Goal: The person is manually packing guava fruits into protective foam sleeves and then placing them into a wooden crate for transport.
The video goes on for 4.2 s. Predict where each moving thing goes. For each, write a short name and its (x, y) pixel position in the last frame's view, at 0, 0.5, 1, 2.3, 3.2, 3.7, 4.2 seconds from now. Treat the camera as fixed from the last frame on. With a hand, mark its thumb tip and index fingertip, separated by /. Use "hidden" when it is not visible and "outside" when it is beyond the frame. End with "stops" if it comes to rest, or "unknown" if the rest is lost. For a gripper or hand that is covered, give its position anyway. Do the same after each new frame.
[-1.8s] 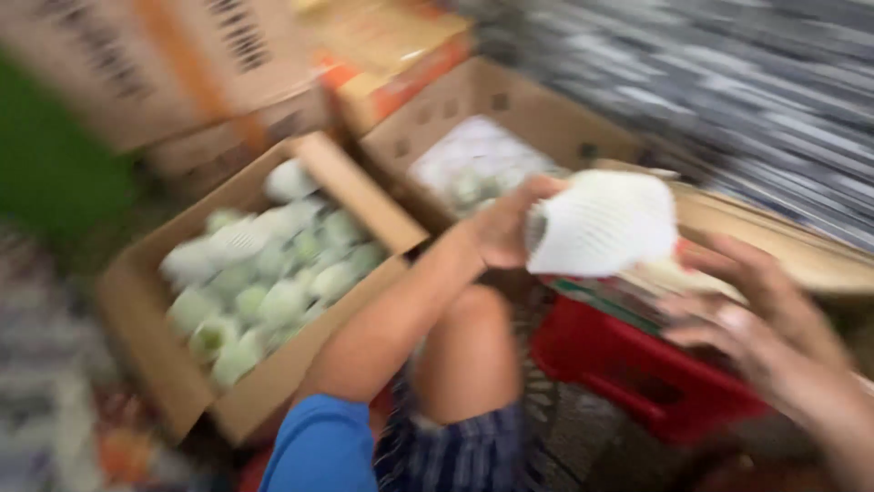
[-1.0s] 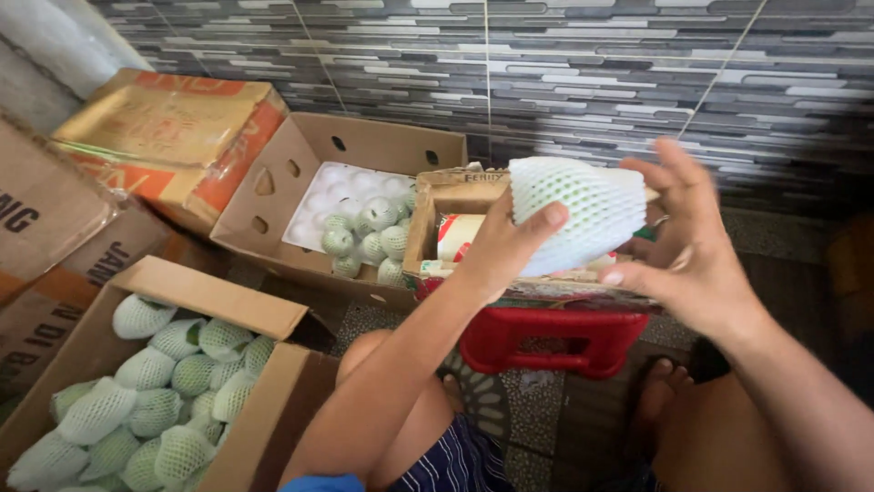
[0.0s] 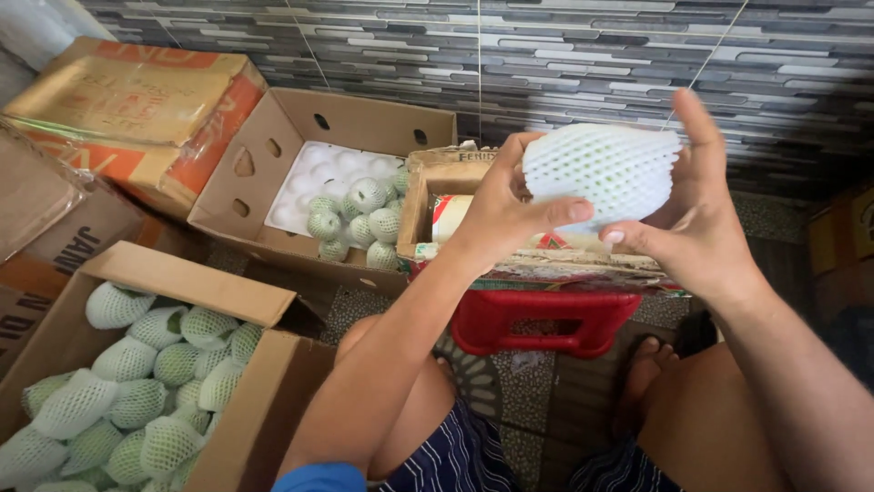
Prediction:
guava in white foam net sleeve: (598, 176) (604, 182) (603, 182) (652, 227) (611, 199) (679, 174) (677, 192)
roll of cling film with red labels: (505, 223) (505, 223) (505, 223) (505, 223) (505, 223) (549, 229) (537, 227)
left hand: (585, 214)/(558, 153) (580, 196)/(571, 149) (603, 233)/(580, 151) (579, 204)/(573, 226) (475, 183)/(474, 200) (529, 158)/(529, 169) (596, 172)/(614, 170)
right hand: (610, 237)/(667, 103) (604, 256)/(640, 145) (622, 244)/(647, 125) (689, 256)/(634, 186) (649, 206)/(605, 179) (734, 189)/(673, 140) (730, 198)/(678, 175)

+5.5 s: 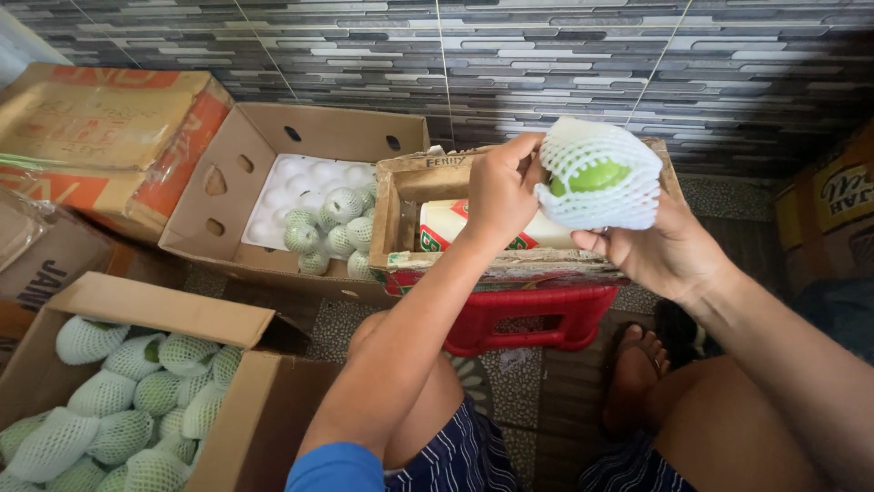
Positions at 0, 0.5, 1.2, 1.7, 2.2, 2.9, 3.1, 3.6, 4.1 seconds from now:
guava in white foam net sleeve: (598, 175) (607, 174) (595, 200) (529, 218) (533, 215) (546, 198) (539, 207) (538, 201) (540, 195)
roll of cling film with red labels: (505, 227) (505, 227) (504, 225) (488, 227) (493, 218) (481, 214) (476, 225) stops
left hand: (545, 152)/(562, 143) (553, 142)/(561, 149) (532, 121)/(538, 140) (560, 96)/(526, 134) (579, 54)/(571, 82) (583, 262)/(577, 257) (562, 274)/(551, 272) (532, 348)/(517, 352) (516, 171)/(511, 198)
right hand: (624, 201)/(600, 153) (640, 214)/(612, 150) (632, 220)/(583, 190) (532, 217)/(522, 209) (537, 190)/(525, 200) (598, 153)/(539, 197) (552, 179)/(539, 198) (553, 171)/(539, 195) (545, 168)/(536, 181)

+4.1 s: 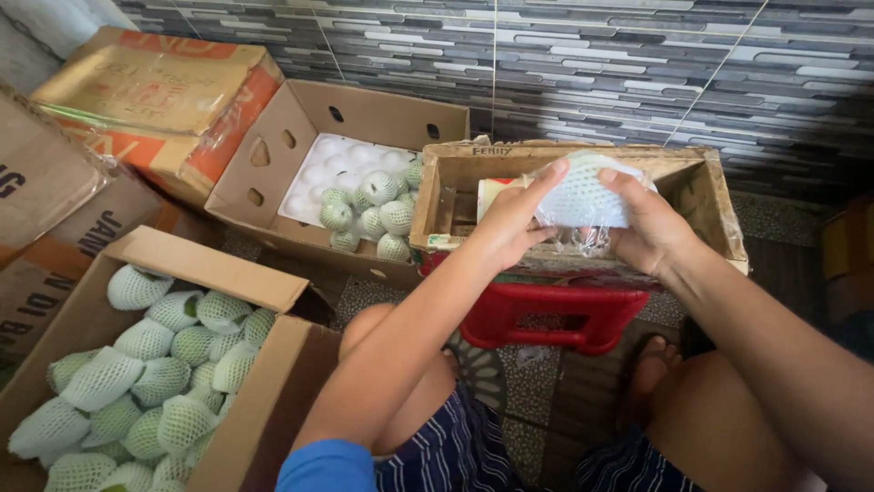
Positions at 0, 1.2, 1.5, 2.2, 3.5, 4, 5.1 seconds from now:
guava in white foam net sleeve: (587, 191) (594, 192) (598, 192) (579, 190) (545, 306) (543, 301) (544, 331)
green-handled utility knife: hidden hidden hidden (659, 206) hidden hidden (538, 237)
left hand: (571, 163)/(556, 192) (597, 200)/(563, 173) (585, 232)/(548, 177) (563, 166)/(561, 194) (569, 330)/(536, 276) (549, 315)/(541, 271) (547, 346)/(532, 308)
right hand: (595, 165)/(582, 178) (671, 160)/(588, 200) (625, 167)/(591, 190) (568, 206)/(565, 186) (645, 214)/(641, 206) (646, 220)/(684, 235) (567, 255)/(546, 227)

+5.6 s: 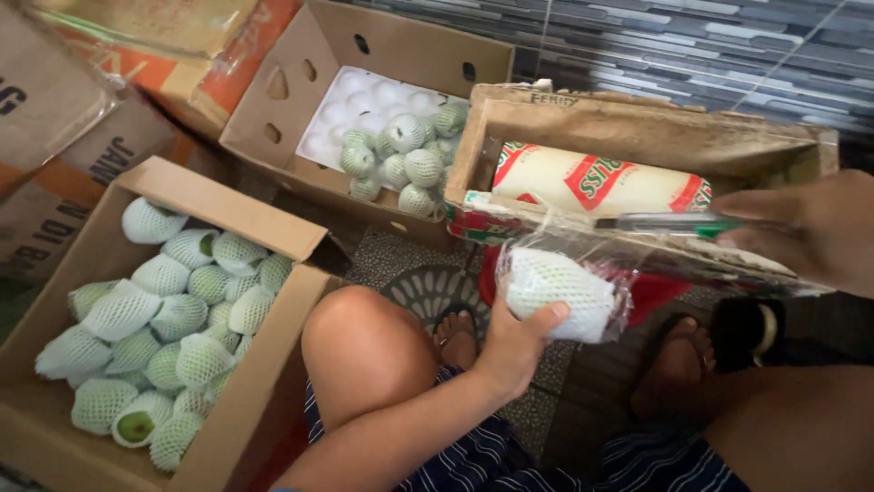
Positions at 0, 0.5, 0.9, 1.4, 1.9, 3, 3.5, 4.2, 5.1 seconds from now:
guava in white foam net sleeve: (560, 294) (596, 349) (608, 352) (602, 270) (690, 108) (626, 185) (606, 224) (596, 245) (604, 230)
green-handled utility knife: (690, 223) (790, 223) (729, 135) hidden hidden (735, 206) stops
left hand: (564, 311)/(547, 272) (600, 387)/(587, 311) (605, 384)/(593, 315) (609, 316)/(590, 229) (720, 166)/(659, 100) (569, 75)/(587, 75) (591, 151)/(578, 158) (607, 199)/(601, 189) (570, 191)/(579, 191)
right hand: (729, 243)/(705, 201) (790, 242)/(778, 209) (728, 142)/(749, 174) (686, 186)/(671, 181) (686, 191)/(635, 149) (628, 225)/(615, 153) (605, 276)/(596, 192) (596, 294)/(585, 212) (607, 280)/(594, 185)

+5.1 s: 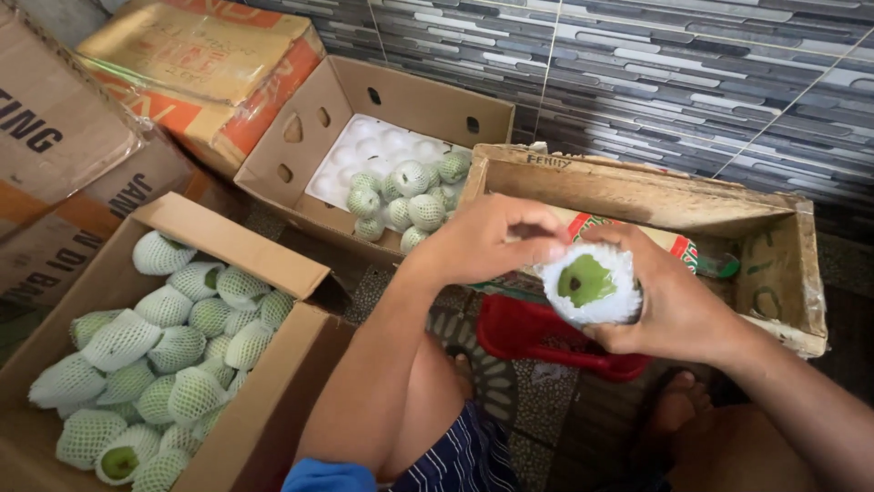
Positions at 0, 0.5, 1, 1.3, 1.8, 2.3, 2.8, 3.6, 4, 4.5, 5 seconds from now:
guava in white foam net sleeve: (591, 284) (582, 286) (599, 264) (596, 261) (592, 264) (593, 268) (604, 278) (609, 324) (634, 330) (627, 352) (640, 363)
left hand: (558, 247)/(566, 247) (543, 229)/(542, 234) (540, 249)/(573, 230) (543, 244)/(545, 251) (528, 217)/(523, 229) (555, 228)/(564, 232) (574, 228)/(590, 227) (587, 290)/(629, 259) (598, 273)/(611, 281) (609, 309)/(611, 309) (615, 308)/(624, 306)
right hand: (596, 331)/(582, 239) (586, 332)/(577, 236) (596, 313)/(599, 218) (593, 313)/(598, 218) (594, 316)/(592, 219) (592, 320)/(593, 227) (608, 317)/(592, 237) (617, 363)/(594, 299) (646, 368)/(614, 302) (638, 390)/(608, 319) (649, 394)/(610, 332)

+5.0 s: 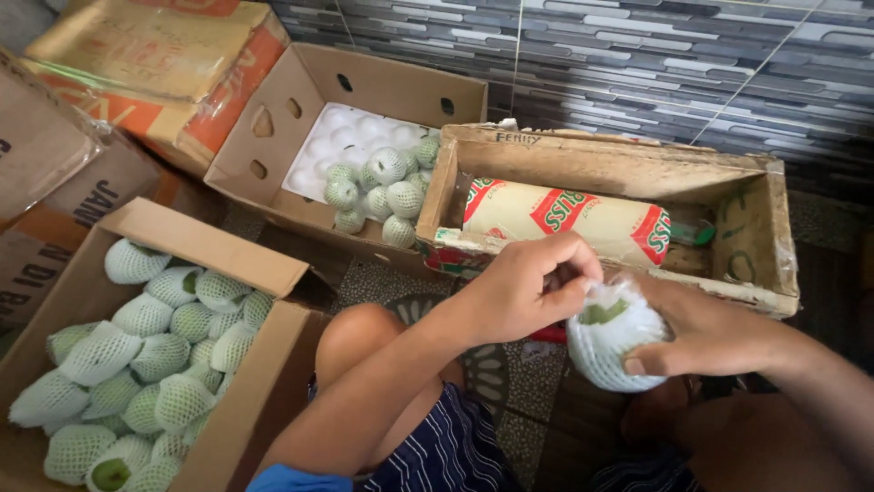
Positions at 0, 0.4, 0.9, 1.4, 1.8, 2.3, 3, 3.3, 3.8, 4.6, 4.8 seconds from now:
guava in white foam net sleeve: (617, 336) (621, 348) (629, 316) (598, 235) (600, 256) (612, 292) (584, 302) (580, 305) (565, 252) (576, 228) (581, 233)
left hand: (588, 284)/(597, 282) (603, 323)/(620, 312) (586, 261)/(596, 255) (542, 181)/(553, 175) (554, 194)/(566, 184) (589, 224)/(596, 214) (567, 250)/(581, 252) (564, 236)/(576, 241) (525, 217)/(536, 208) (535, 238)/(534, 201) (546, 250)/(578, 186)
right hand: (629, 366)/(590, 307) (632, 374)/(592, 309) (741, 263)/(573, 267) (594, 317)/(635, 207) (638, 262)/(601, 206) (646, 200)/(552, 278) (625, 254)/(581, 244) (632, 225)/(580, 240) (576, 292)/(585, 197) (570, 283)/(619, 181) (575, 293)/(626, 185)

